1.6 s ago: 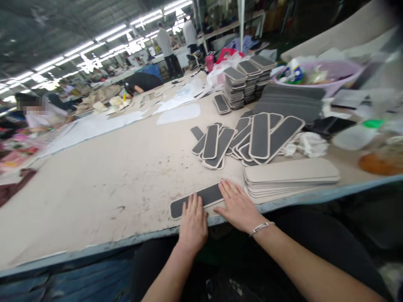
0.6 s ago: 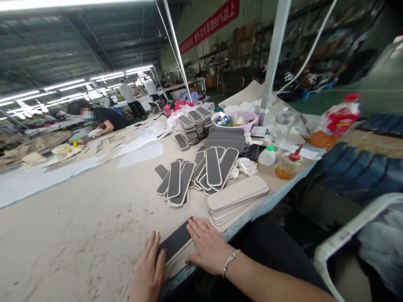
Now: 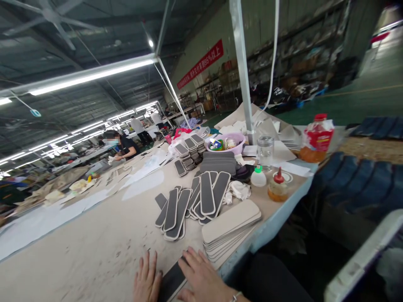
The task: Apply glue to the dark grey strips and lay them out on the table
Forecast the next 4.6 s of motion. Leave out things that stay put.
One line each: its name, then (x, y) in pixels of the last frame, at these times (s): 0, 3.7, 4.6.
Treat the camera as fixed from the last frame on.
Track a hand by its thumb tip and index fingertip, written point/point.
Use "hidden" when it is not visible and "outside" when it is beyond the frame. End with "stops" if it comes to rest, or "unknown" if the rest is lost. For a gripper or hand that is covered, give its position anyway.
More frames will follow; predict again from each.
bunch of beige-edged grey strips: (174, 212) (147, 258) (147, 279)
left hand: (161, 275)/(159, 257) (156, 247)/(151, 239) (158, 286)/(155, 280)

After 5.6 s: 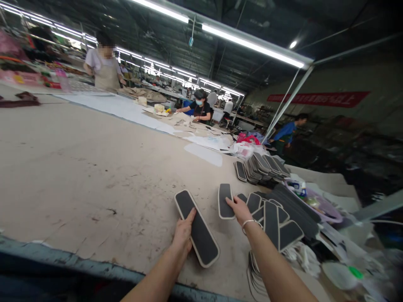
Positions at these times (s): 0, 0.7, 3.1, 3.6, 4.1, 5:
bunch of beige-edged grey strips: (196, 228) (195, 236) (242, 168) stops
left hand: (196, 207)/(196, 211) (188, 216)/(197, 219) (245, 162)/(244, 166) (248, 161)/(245, 164) (255, 181)/(249, 179) (276, 215)/(265, 209)
right hand: (226, 197)/(226, 201) (200, 250)/(212, 222) unknown

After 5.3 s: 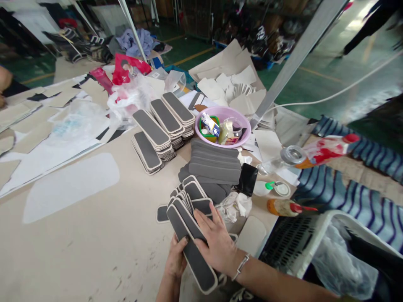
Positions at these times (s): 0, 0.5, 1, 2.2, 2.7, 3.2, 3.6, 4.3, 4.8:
bunch of beige-edged grey strips: (191, 242) (164, 250) (152, 255) (132, 273) (143, 283) (147, 238) (140, 194) (144, 150) (143, 149)
bunch of beige-edged grey strips: (196, 195) (196, 195) (196, 195) (196, 195) (196, 195) (196, 195) (196, 195) (193, 206) (195, 209)
left hand: (188, 237)/(186, 225) (158, 255)/(163, 246) (141, 264)/(153, 247) outside/(112, 289) (127, 285)/(121, 270) (139, 252)/(136, 237) (131, 188)/(136, 185) (137, 141)/(139, 146) (165, 207)/(169, 210)
right hand: (202, 241)/(195, 213) (181, 240)/(174, 234) (156, 254)/(157, 227) (153, 275)/(143, 267) (141, 278)/(135, 264) (141, 251)/(142, 233) (151, 198)/(159, 178) (201, 207)/(199, 193) (196, 203)/(202, 185)

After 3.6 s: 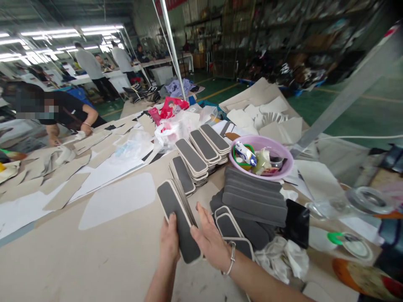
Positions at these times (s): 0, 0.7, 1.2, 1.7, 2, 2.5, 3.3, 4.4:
bunch of beige-edged grey strips: (179, 220) (181, 173) stops
bunch of beige-edged grey strips: (230, 231) (229, 246) (231, 250) (224, 256) (225, 254) (189, 264) outside (160, 291)
left hand: (173, 213)/(175, 210) (178, 165)/(178, 169) (200, 240)/(202, 245) (212, 256)/(208, 256) (212, 254)/(208, 254) (171, 283)/(185, 268) (164, 285)/(167, 277) unknown
right hand: (194, 229)/(199, 206) (242, 250)/(237, 229) (233, 242)/(239, 219) (226, 254)/(229, 231) (224, 253)/(229, 238) (207, 288)/(197, 266) outside/(193, 271) (175, 295)/(169, 276)

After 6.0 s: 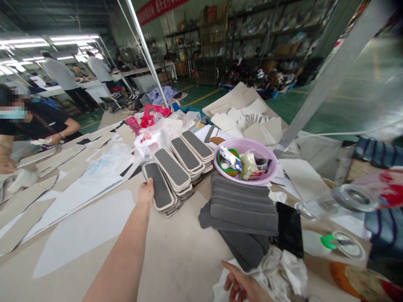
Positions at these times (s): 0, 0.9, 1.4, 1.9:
left hand: (152, 179)/(155, 184) outside unknown
right hand: outside/(220, 264) outside outside outside/(299, 296)

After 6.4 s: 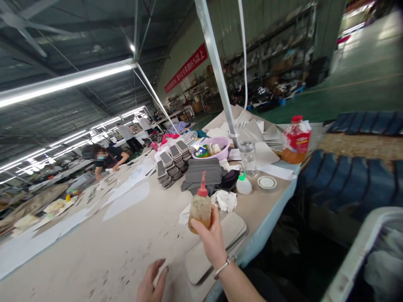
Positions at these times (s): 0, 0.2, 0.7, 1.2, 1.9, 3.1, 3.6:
glue bottle with red nozzle: (200, 212) (211, 206) (215, 201) (224, 200) (216, 200) hidden hidden
plain dark grey strips: hidden hidden (204, 175) (190, 180) (192, 200) outside outside
left hand: (170, 257)/(168, 252) (188, 207)/(187, 197) (203, 180)/(209, 167) (192, 176)/(186, 167) (202, 215)/(198, 209) outside outside
right hand: (196, 221)/(205, 205) (206, 213)/(215, 200) (209, 207)/(222, 194) (213, 207)/(224, 196) (209, 208)/(219, 194) unknown

